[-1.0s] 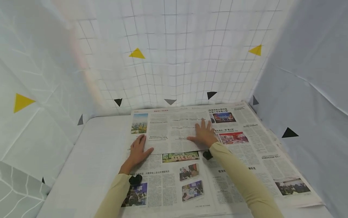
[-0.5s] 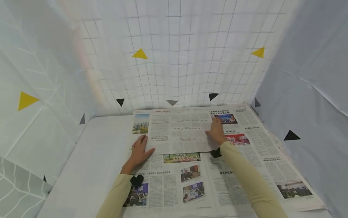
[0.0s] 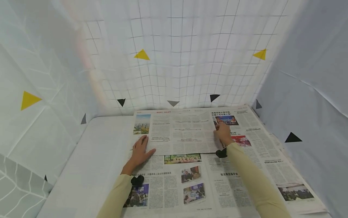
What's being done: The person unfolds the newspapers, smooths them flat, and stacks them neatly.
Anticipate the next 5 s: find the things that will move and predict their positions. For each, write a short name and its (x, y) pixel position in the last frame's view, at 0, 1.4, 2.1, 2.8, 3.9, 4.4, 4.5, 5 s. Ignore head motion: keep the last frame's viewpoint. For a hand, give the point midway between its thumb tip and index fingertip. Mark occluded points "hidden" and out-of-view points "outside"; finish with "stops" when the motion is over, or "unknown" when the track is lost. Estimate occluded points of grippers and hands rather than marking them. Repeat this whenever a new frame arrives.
newspaper with an orange-red page: (182, 133) (184, 127) (184, 127) (184, 128) (183, 131) (184, 136) (185, 137) (185, 142)
left hand: (155, 143) (153, 141) (154, 142) (155, 143) (155, 146) (153, 147) stops
right hand: (219, 129) (220, 124) (220, 124) (221, 127) (222, 139) unknown

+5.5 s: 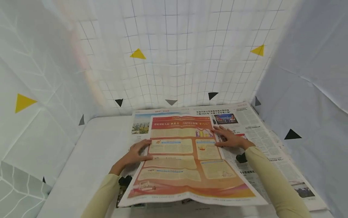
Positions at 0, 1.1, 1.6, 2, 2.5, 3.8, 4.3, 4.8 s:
left hand: (156, 149) (156, 148) (154, 144) (153, 142) (151, 142) (151, 142) (151, 142) (155, 143)
right hand: (216, 137) (217, 134) (217, 134) (216, 132) (214, 132) (174, 143) stops

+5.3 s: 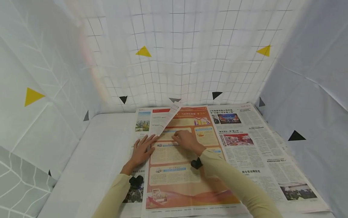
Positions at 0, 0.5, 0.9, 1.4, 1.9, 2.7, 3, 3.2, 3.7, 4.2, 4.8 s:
left hand: (159, 142) (160, 143) (160, 142) (160, 143) (159, 141) (160, 143) (160, 144) (160, 144) (154, 143) (152, 143) (149, 141)
right hand: (176, 137) (172, 135) (166, 134) (164, 136) (165, 137) (168, 138) (171, 137) (175, 134) (194, 130) (207, 130) (216, 129)

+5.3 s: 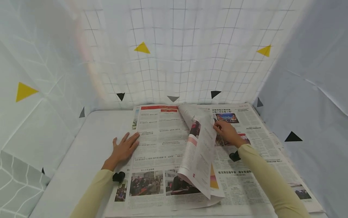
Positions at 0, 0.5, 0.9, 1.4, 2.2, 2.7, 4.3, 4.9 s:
newspaper with an orange-red page: (177, 150) (177, 150) (176, 151) (187, 152) (187, 151) (188, 151) hidden (195, 152)
left hand: (142, 138) (142, 139) (135, 139) (126, 140) (118, 141) unknown
right hand: (217, 128) (215, 129) (219, 127) (229, 128) (250, 131) (260, 133) unknown

